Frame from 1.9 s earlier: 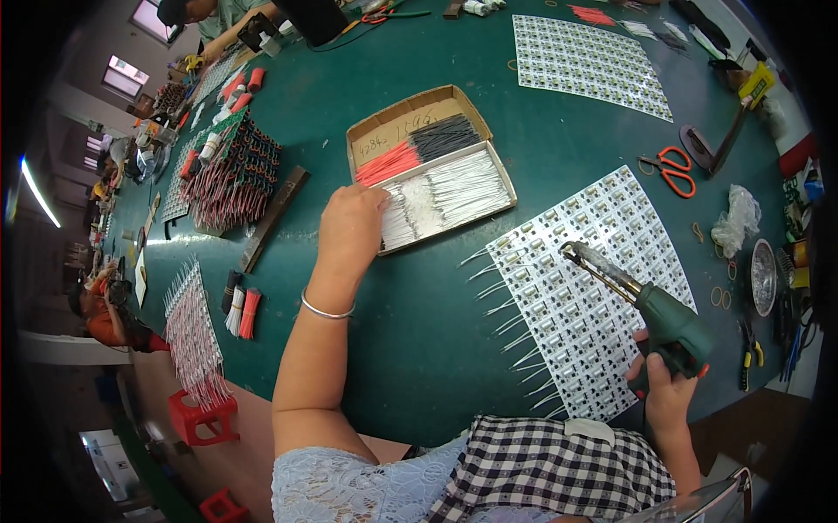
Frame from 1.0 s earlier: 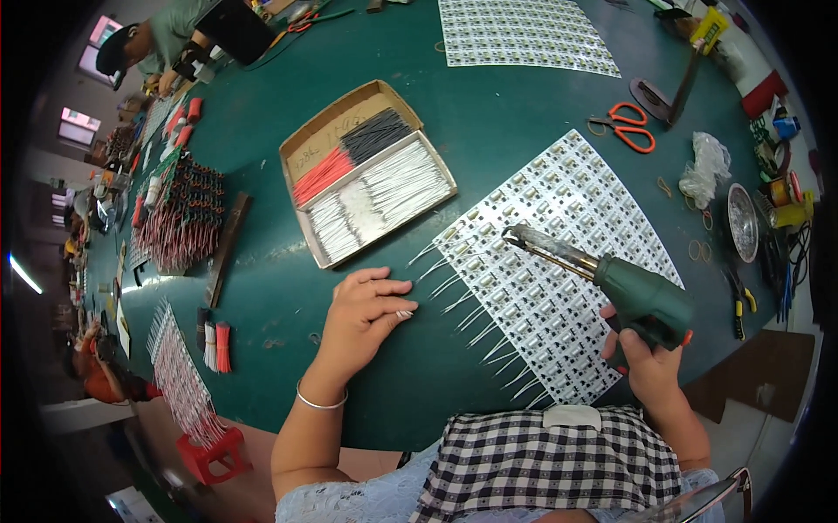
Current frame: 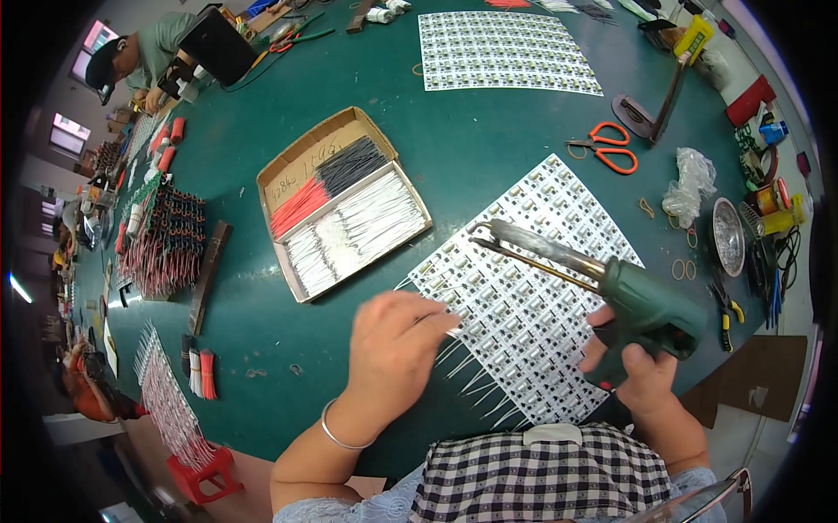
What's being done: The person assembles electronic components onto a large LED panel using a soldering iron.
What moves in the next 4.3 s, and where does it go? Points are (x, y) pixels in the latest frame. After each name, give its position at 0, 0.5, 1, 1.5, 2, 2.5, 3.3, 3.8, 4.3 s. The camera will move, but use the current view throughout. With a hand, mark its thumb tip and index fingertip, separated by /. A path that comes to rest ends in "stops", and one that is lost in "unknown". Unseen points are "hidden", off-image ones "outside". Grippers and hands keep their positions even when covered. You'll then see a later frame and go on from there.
green soldering gun: (628, 290) (585, 341) (568, 339) (558, 344) (582, 340) (581, 350) (595, 351) (574, 359) (572, 357)
small bunch of white wires: (457, 315) (461, 301) (464, 295) (463, 295) (464, 297) (471, 305) stops
left hand: (443, 332)/(455, 323) (438, 312)/(451, 301) (446, 311)/(455, 305) (445, 310)/(455, 302) (444, 310)/(456, 303) (454, 319)/(465, 313) stops
right hand: (619, 354)/(610, 295) (582, 389)/(578, 360) (570, 390)/(571, 354) (570, 388)/(562, 353) (578, 391)/(581, 348) (581, 396)/(578, 369) (581, 401)/(585, 355) (574, 406)/(584, 357) (574, 405)/(584, 353)

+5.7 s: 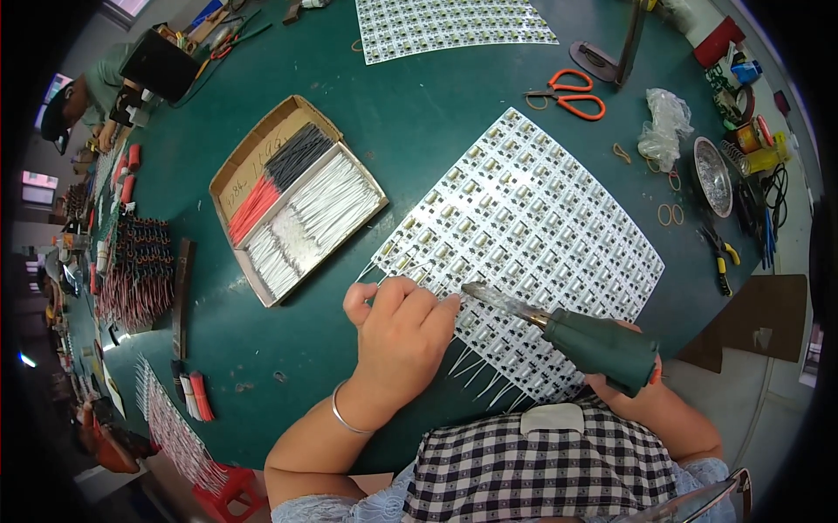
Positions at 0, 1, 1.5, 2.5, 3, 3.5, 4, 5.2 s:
green soldering gun: (570, 332) (580, 338) (577, 339) (628, 320) (602, 338) (591, 339) (612, 343) (585, 352)
left hand: (442, 312)/(452, 305) (443, 312)/(454, 307) (445, 313)/(456, 308) (446, 315)/(459, 307) (456, 323)/(467, 319) (454, 321)/(465, 318) (455, 320)/(464, 318) (464, 332)/(472, 327)
right hand: (581, 379)/(582, 331) (585, 385)/(586, 333) (582, 382)/(581, 332) (626, 368)/(617, 320) (603, 386)/(601, 356) (597, 384)/(594, 354) (600, 378)/(594, 354) (596, 385)/(589, 364)

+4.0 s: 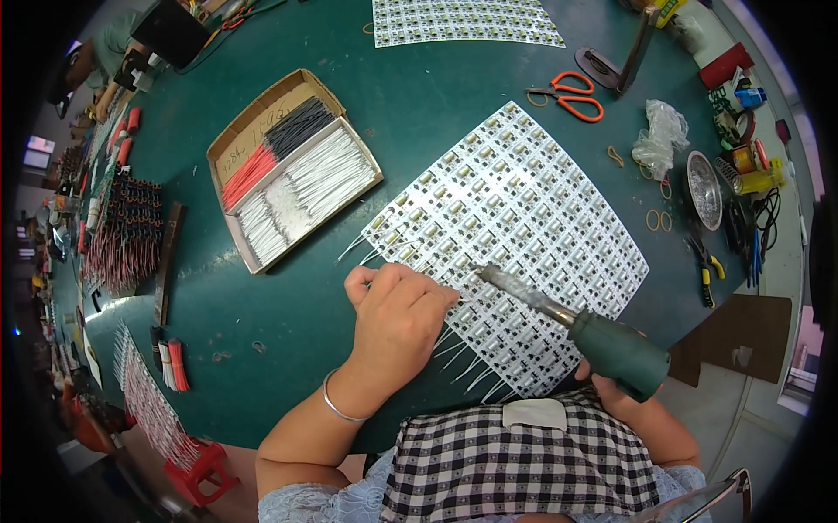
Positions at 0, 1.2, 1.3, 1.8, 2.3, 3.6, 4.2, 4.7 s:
green soldering gun: (593, 337) (566, 345) (562, 349) (606, 338) (580, 349) (592, 344) (579, 354) (573, 355)
right hand: (579, 371)/(574, 348) (575, 379)/(569, 357) (574, 378)/(566, 358) (597, 382)/(596, 343) (580, 395)/(593, 349) (591, 384)/(587, 346) (575, 396)/(588, 351) (573, 399)/(590, 350)

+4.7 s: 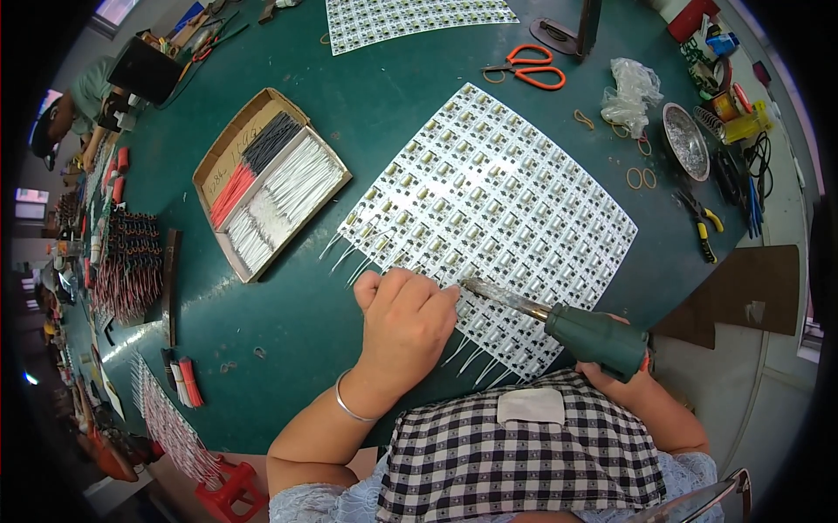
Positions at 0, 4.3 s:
green soldering gun: (570, 327) (605, 279)
left hand: (447, 301)/(452, 295) (77, 378)/(68, 358)
right hand: (575, 373)/(586, 320) (603, 324)/(598, 282)

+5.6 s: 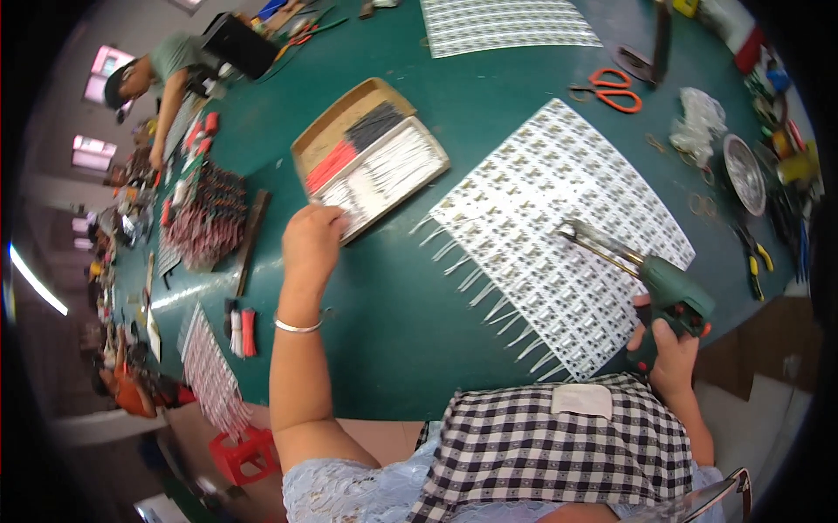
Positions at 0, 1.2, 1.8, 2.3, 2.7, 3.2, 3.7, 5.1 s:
green soldering gun: (659, 280) (660, 279) (607, 323) (684, 319) (689, 343) (647, 347) (638, 341) (641, 357)
small bunch of white wires: hidden (513, 335) (579, 354) (537, 355) (539, 307) (535, 293) (536, 290) (542, 296)
left hand: (340, 222)/(336, 217) (512, 334)/(522, 325) (583, 354)/(588, 360) (527, 358)/(546, 345) (517, 315)/(530, 305) (514, 304)/(526, 297) (516, 301)/(528, 297) (524, 309)/(533, 304)
right hand: (655, 319)/(654, 286) (655, 324)/(653, 285) (617, 370)/(610, 342) (688, 360)/(674, 317) (690, 389)/(678, 334) (639, 384)/(635, 356) (635, 384)/(634, 355) (626, 389)/(630, 359)

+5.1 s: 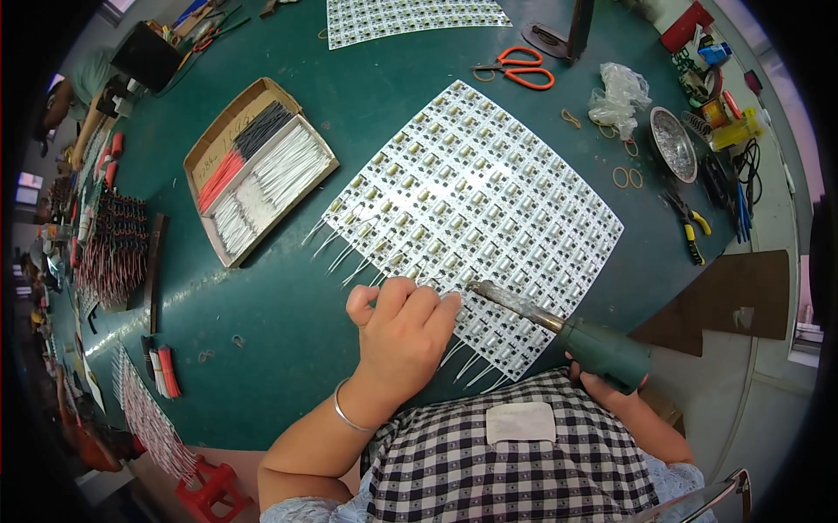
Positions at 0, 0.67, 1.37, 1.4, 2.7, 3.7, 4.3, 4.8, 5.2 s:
green soldering gun: (581, 341) (567, 342) (671, 303) (667, 305) (580, 346) (565, 360) (616, 337) (582, 357) (572, 356)
small bunch of white wires: (460, 294) (458, 294) (457, 314) (459, 316) (463, 304) (465, 304) (463, 306) (469, 309) (471, 308)
left hand: (442, 310)/(451, 304) (442, 309)/(450, 305) (433, 330)/(445, 319) (435, 330)/(448, 319) (451, 317)/(458, 314) (452, 316)/(457, 312) (450, 316)/(454, 313) (454, 325)/(463, 318) (457, 324)/(466, 316)
right hand: (571, 376)/(570, 345) (565, 375)/(570, 334) (649, 358)/(652, 300) (649, 358)/(647, 300) (576, 386)/(576, 358) (565, 396)/(574, 352) (618, 380)/(609, 330) (575, 388)/(571, 359) (566, 388)/(571, 350)

